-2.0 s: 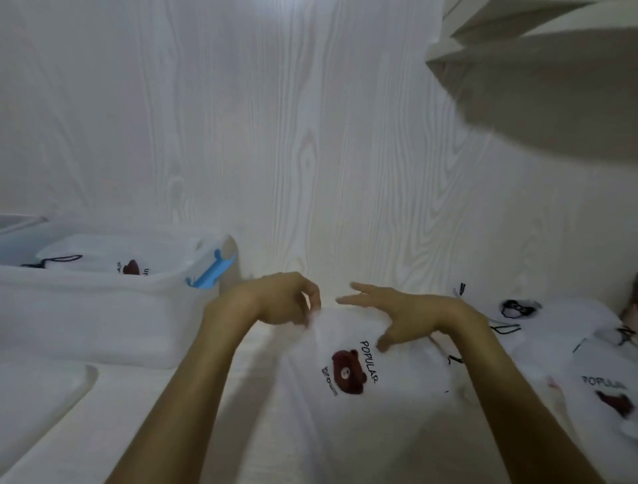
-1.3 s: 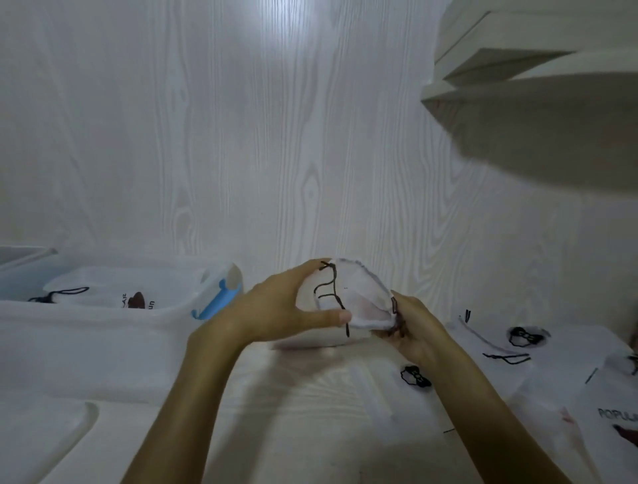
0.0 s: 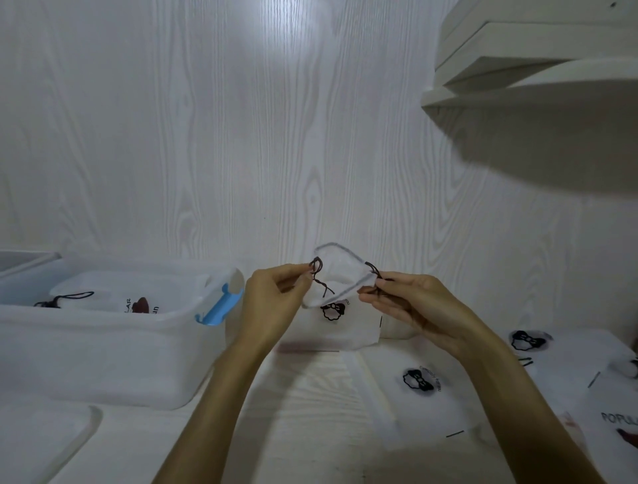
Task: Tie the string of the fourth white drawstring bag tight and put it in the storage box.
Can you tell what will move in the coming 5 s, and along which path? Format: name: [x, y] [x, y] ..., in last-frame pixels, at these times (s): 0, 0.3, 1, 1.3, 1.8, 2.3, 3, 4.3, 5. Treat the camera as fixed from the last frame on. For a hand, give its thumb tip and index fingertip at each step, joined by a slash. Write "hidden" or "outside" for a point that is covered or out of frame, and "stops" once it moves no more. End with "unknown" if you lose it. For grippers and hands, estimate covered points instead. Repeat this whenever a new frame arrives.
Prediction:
white drawstring bag with bear print: [334, 307] [334, 314] [344, 316] [351, 319] [344, 373] [344, 351] [344, 312] [311, 344] [307, 346]
left hand: [309, 275]/[315, 261] [319, 293]/[321, 276] [271, 306]/[261, 300] [255, 318]/[241, 316] [280, 339]/[269, 341] [333, 407]/[326, 372] [323, 318]/[321, 312] [313, 281]/[331, 288] [367, 340]/[390, 349]
right hand: [375, 283]/[363, 278] [364, 286]/[353, 282] [451, 296]/[452, 300] [487, 325]/[499, 315] [443, 332]/[453, 339] [362, 403]/[369, 371] [370, 294]/[370, 307] [333, 325]/[332, 341] [349, 274]/[368, 306]

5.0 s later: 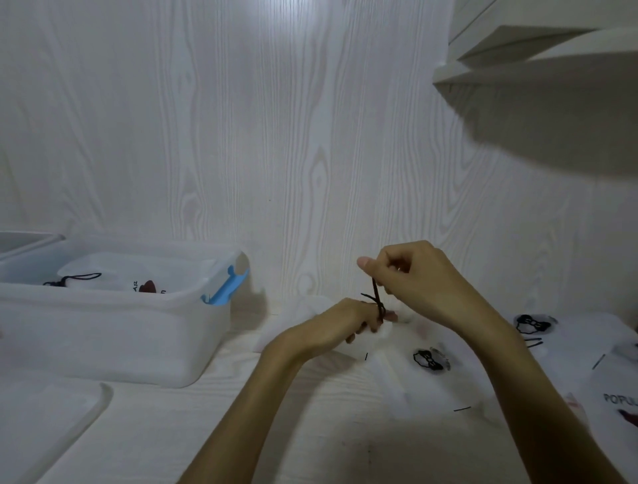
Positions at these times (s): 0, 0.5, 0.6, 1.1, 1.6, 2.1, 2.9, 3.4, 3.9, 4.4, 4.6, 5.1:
white drawstring bag with bear print: [314, 327] [342, 331] [342, 331] [332, 333] [317, 331] [327, 334] [326, 346] [327, 352] [326, 341] [329, 338] [316, 342] [321, 341]
left hand: [374, 322]/[397, 330] [368, 289]/[381, 310] [367, 288]/[381, 309] [349, 287]/[365, 301] [337, 295]/[342, 282] [340, 308]/[348, 291] [338, 271]/[345, 255] [345, 279]/[349, 263] [333, 255]/[345, 251] [298, 247]/[308, 258] [282, 249]/[283, 259] [318, 259]/[318, 283]
right hand: [358, 255]/[376, 287] [371, 267]/[376, 308] [364, 272]/[365, 308] [408, 239]/[417, 256] [346, 325]/[352, 337] [336, 301]/[333, 296] [347, 275]/[333, 280] [364, 270]/[389, 288] [408, 228]/[408, 242] [395, 256]/[403, 274] [353, 282]/[375, 298] [340, 282]/[338, 298]

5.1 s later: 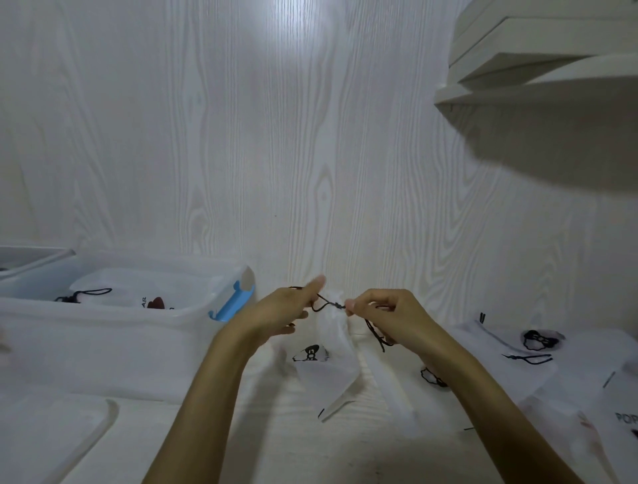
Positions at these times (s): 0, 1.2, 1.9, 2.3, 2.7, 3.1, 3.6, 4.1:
white drawstring bag with bear print: [327, 357] [335, 365] [340, 367] [341, 370] [346, 374] [348, 371] [344, 356] [347, 372]
left hand: [323, 275]/[323, 298] [346, 277]/[369, 293] [354, 297]/[361, 313] [363, 303]/[370, 321] [368, 306]/[377, 325] [358, 285]/[372, 302] [338, 284]/[344, 276] [345, 310]/[356, 299]
right hand: [346, 298]/[344, 314] [362, 294]/[350, 297] [357, 282]/[347, 285] [346, 277]/[342, 288] [362, 268]/[358, 300] [368, 267]/[364, 273] [372, 291]/[353, 290] [352, 308]/[330, 301]

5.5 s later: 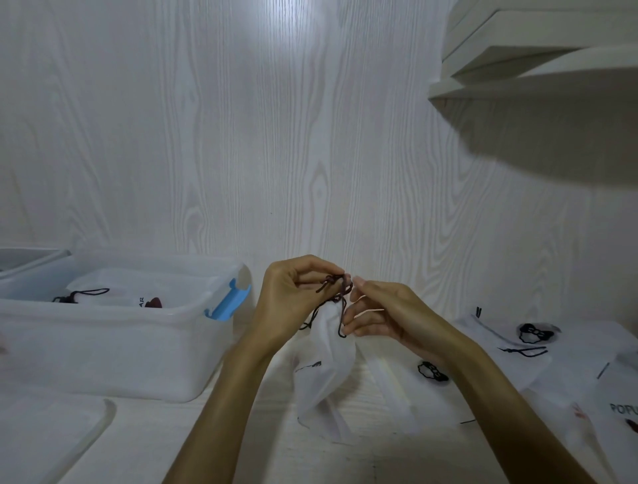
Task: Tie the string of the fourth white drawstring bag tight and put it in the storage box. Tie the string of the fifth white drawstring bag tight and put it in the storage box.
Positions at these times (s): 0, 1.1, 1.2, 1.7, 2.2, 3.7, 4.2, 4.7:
white drawstring bag with bear print: [325, 367] [329, 345] [327, 346] [311, 353] [294, 292] [150, 288] [133, 285] [133, 285]
left hand: [342, 283]/[344, 273] [320, 264]/[316, 264] [315, 264]/[313, 266] [344, 278]/[313, 276] [271, 219]/[284, 221] [113, 287]/[127, 280] [341, 325]/[347, 320] [351, 400]/[360, 357]
right hand: [351, 275]/[342, 302] [382, 280]/[377, 287] [378, 286]/[376, 293] [361, 277]/[351, 288] [354, 271]/[352, 288] [205, 268]/[194, 272] [405, 329]/[390, 331] [418, 370]/[399, 367]

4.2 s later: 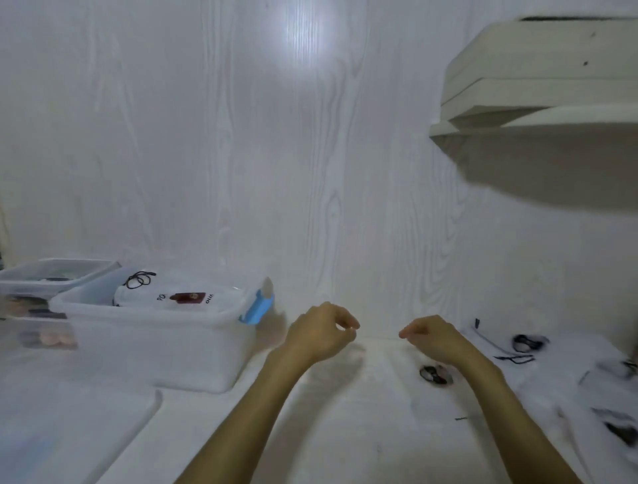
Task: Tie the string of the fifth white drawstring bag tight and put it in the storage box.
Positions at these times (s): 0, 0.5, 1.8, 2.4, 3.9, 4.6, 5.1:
white drawstring bag with bear print: [439, 381] [433, 384] [344, 422] [348, 418] [378, 421] [356, 407] [348, 323]
left hand: [355, 330]/[360, 325] [363, 396]/[371, 359] [306, 443]/[287, 412] [290, 393]/[288, 399] [227, 413]/[213, 432] [304, 364]/[310, 373] [295, 272]/[301, 272]
right hand: [411, 335]/[398, 337] [421, 371]/[406, 369] [412, 449]/[417, 454] [428, 439]/[429, 459] [510, 428]/[516, 445] [372, 379]/[377, 402] [352, 288]/[354, 305]

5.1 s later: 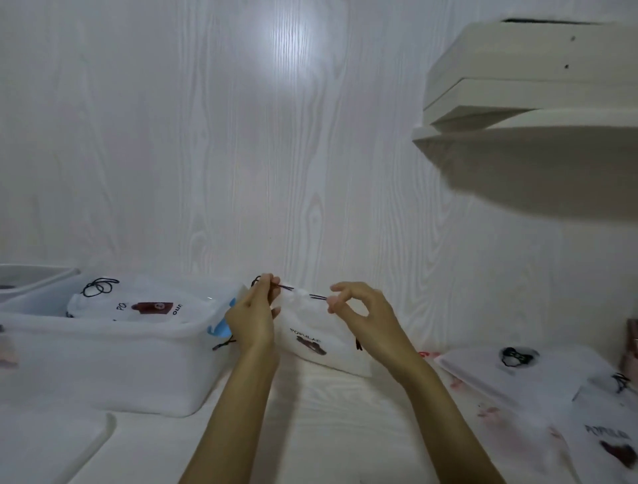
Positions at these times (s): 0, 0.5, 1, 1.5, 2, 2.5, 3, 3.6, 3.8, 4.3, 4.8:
white drawstring bag with bear print: [319, 334] [308, 351] [309, 400] [337, 425] [327, 377] [315, 372] [321, 362] [312, 374] [314, 375] [314, 373] [314, 366]
left hand: [267, 280]/[274, 280] [278, 270]/[293, 268] [349, 340]/[352, 352] [363, 365]/[372, 383] [337, 309]/[348, 322] [328, 322]/[335, 314] [323, 311]/[325, 302] [328, 307]/[330, 293] [329, 308]/[333, 296] [324, 308]/[327, 299] [317, 290]/[321, 286]
right hand: [328, 296]/[330, 315] [331, 325]/[335, 338] [349, 316]/[369, 340] [335, 290]/[328, 295] [348, 320]/[347, 326] [329, 336]/[335, 353] [330, 319]/[331, 318] [329, 312]/[323, 318] [336, 304]/[337, 317] [371, 305]/[367, 304] [332, 312]/[334, 312]

